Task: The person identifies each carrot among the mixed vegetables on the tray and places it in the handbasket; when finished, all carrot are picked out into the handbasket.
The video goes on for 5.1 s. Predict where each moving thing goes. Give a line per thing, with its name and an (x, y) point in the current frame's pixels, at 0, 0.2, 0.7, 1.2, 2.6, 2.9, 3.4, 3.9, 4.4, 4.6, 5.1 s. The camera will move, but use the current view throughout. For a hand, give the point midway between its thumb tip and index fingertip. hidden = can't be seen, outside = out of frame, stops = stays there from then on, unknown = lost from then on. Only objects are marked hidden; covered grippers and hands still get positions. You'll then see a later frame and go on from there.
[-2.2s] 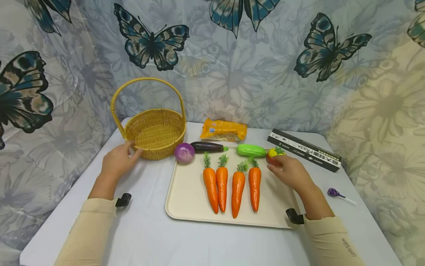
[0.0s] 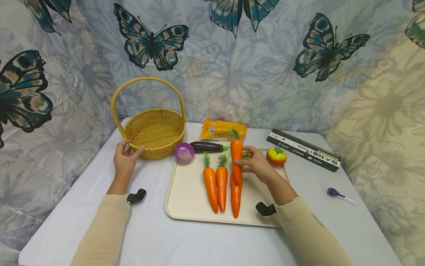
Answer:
orange toy carrot: (236, 159) (230, 155) (209, 146) (190, 139) (152, 131) (151, 132) (145, 140) stops
right hand: (243, 154) (236, 151) (215, 142) (196, 137) (158, 129) (158, 132) (159, 131) (167, 127) (194, 138) (206, 145) (233, 156)

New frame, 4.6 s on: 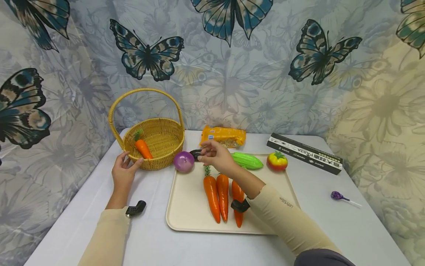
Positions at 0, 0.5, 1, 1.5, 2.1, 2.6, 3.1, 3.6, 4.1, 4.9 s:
orange toy carrot: (238, 197) (238, 197) (238, 197) (240, 198) (241, 195) (226, 173) (206, 164) (188, 153) (172, 143) (160, 133)
right hand: (204, 152) (232, 162) (253, 173) (245, 189) (244, 185) (230, 166) (209, 156) (192, 147) (177, 137) (164, 127)

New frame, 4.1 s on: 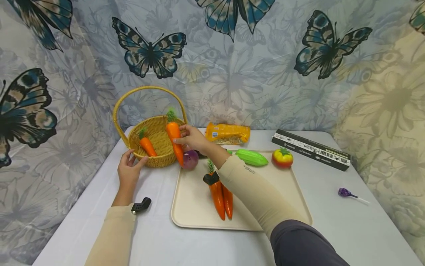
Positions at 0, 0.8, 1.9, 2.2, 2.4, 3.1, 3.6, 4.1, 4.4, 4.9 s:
orange toy carrot: (175, 140) (163, 131) (158, 140) (157, 140) (158, 143) (162, 144) stops
right hand: (180, 135) (168, 125) (163, 139) (164, 139) (164, 139) (186, 135) (209, 148) (223, 161) (228, 169) (234, 175)

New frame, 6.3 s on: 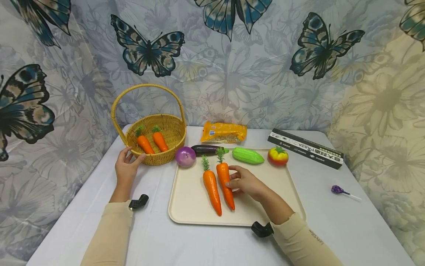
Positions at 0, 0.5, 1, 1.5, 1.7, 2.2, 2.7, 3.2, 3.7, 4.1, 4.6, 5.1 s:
orange toy carrot: (225, 183) (215, 166) (196, 153) (178, 143) (171, 138) (160, 127) (156, 133) (154, 136) (155, 143) stops
right hand: (232, 177) (221, 162) (203, 148) (183, 139) (176, 133) (165, 120) (162, 130) (162, 134) (162, 133) (166, 135) (186, 148) (209, 161)

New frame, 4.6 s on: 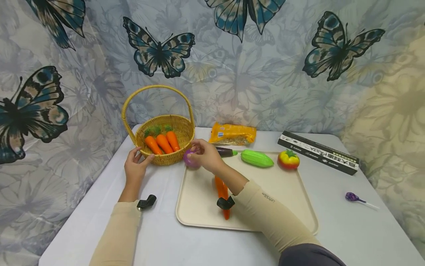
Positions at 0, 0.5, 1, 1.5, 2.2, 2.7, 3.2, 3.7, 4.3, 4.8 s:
orange toy carrot: (222, 193) (222, 193) (222, 193) (222, 194) (226, 189) (221, 169) (203, 157) (189, 143) (177, 126) (180, 128)
right hand: (194, 150) (218, 163) (230, 172) (227, 183) (230, 182) (222, 164) (209, 151) (194, 138) (182, 121) (185, 124)

